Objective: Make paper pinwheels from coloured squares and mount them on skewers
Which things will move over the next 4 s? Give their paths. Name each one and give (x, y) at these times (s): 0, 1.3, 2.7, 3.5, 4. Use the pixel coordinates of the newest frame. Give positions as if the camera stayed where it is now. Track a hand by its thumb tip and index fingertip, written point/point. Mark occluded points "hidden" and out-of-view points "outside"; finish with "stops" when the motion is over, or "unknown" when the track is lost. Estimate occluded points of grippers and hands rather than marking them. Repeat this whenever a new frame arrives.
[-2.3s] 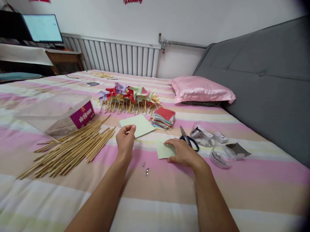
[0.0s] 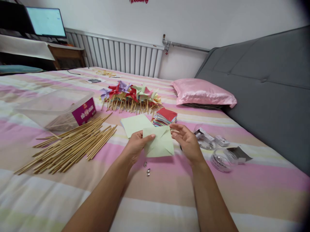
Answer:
light green paper square (pinwheel): (159, 141) (162, 132) (154, 137) (158, 147) (159, 147)
left hand: (158, 135)/(157, 134) (143, 125)/(152, 137) (153, 135)/(154, 134) (161, 140)/(161, 143) (162, 141)/(162, 142)
right hand: (173, 133)/(171, 125) (176, 132)/(178, 132) (170, 144)/(167, 132) (165, 148)/(166, 150) (164, 146)/(166, 150)

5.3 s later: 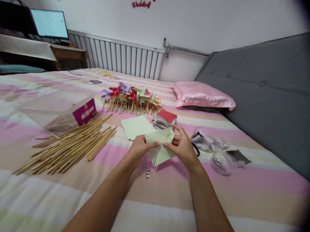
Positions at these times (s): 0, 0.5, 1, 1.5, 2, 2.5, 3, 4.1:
light green paper square (pinwheel): (160, 145) (160, 145) (158, 144) (150, 136) (150, 135) (153, 134) (154, 134) (156, 135)
left hand: (163, 143)/(162, 138) (160, 143)/(158, 138) (158, 143)/(157, 138) (150, 134)/(147, 129) (153, 134)/(150, 131) (157, 135)/(153, 132) (157, 135)/(154, 132) (159, 137)/(156, 133)
right hand: (163, 142)/(171, 125) (164, 141)/(169, 125) (171, 134)/(177, 123) (160, 151)/(156, 142) (157, 144)/(158, 145) (159, 137)/(161, 140) (159, 136)/(164, 142) (159, 138)/(167, 143)

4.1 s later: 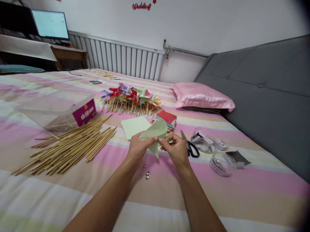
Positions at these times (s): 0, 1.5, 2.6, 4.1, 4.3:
light green paper square (pinwheel): (155, 135) (160, 151) (157, 146) (154, 135) (154, 135)
left hand: (159, 137)/(156, 134) (162, 150)/(161, 150) (159, 144)/(160, 142) (155, 136)/(155, 135) (157, 136)/(156, 135)
right hand: (159, 138)/(167, 143) (164, 148)/(165, 132) (171, 134)/(175, 127) (158, 138)/(159, 142) (159, 138)/(161, 143)

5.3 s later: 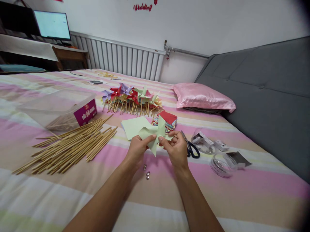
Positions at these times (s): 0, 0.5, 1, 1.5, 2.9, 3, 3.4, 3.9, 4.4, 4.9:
light green paper square (pinwheel): (156, 135) (159, 136) (162, 145) (161, 146) (149, 133) (149, 133) (149, 132) (152, 133) (154, 133) (156, 132)
left hand: (157, 135)/(157, 134) (161, 138)/(159, 135) (162, 142)/(159, 147) (162, 146)/(159, 149) (150, 134)/(149, 135) (150, 134)/(148, 136) (151, 135)/(150, 137) (155, 135)/(152, 139) (157, 135)/(155, 139) (158, 136)/(157, 139)
right hand: (160, 137)/(169, 136) (163, 136)/(171, 128) (164, 143)/(169, 129) (162, 146)/(166, 129) (152, 150)/(148, 142) (151, 148)/(149, 143) (153, 140)/(154, 141) (156, 137)/(157, 142) stops

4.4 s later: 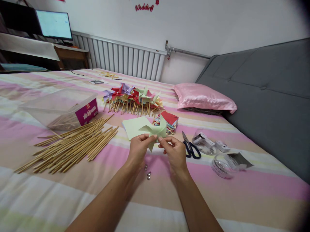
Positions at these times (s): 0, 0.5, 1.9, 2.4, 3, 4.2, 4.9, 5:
light green paper square (pinwheel): (156, 133) (158, 132) (147, 129) (148, 129) (157, 133) (159, 133) stops
silver thumbtack: (146, 166) (146, 166) (146, 167) (151, 163) (159, 139) (159, 140) (160, 140) hidden
left hand: (158, 135)/(157, 139) (160, 136)/(159, 139) (148, 132)/(147, 136) (150, 132)/(148, 137) (161, 137)/(160, 142) (160, 137)/(161, 141) (163, 137)/(159, 143) (163, 137)/(160, 142)
right hand: (160, 137)/(161, 142) (159, 138)/(160, 143) (153, 167)/(146, 169) (153, 164)/(150, 161) (161, 141)/(160, 138) (162, 141)/(162, 141) (163, 139)/(165, 140) (163, 139)/(170, 134)

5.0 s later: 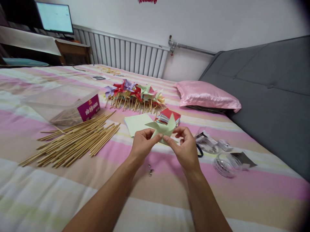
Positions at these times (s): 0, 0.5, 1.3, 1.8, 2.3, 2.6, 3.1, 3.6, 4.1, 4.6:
light green paper square (pinwheel): (163, 130) (166, 132) (168, 133) (170, 137) (168, 140) (167, 141) (167, 141) (167, 140) (170, 143) (167, 142)
left hand: (166, 134)/(162, 139) (167, 136)/(164, 137) (170, 137)/(168, 139) (169, 142)/(166, 142) (119, 132)/(120, 132) (103, 137)/(107, 136) (103, 136)/(106, 135) unknown
right hand: (166, 136)/(173, 131) (165, 136)/(164, 131) (167, 136)/(166, 132) (167, 139)/(166, 135) (165, 141)/(166, 138) (163, 142)/(165, 140) (162, 142)/(164, 138) (164, 143)/(164, 138) (172, 141)/(172, 140) (174, 139)/(169, 139)

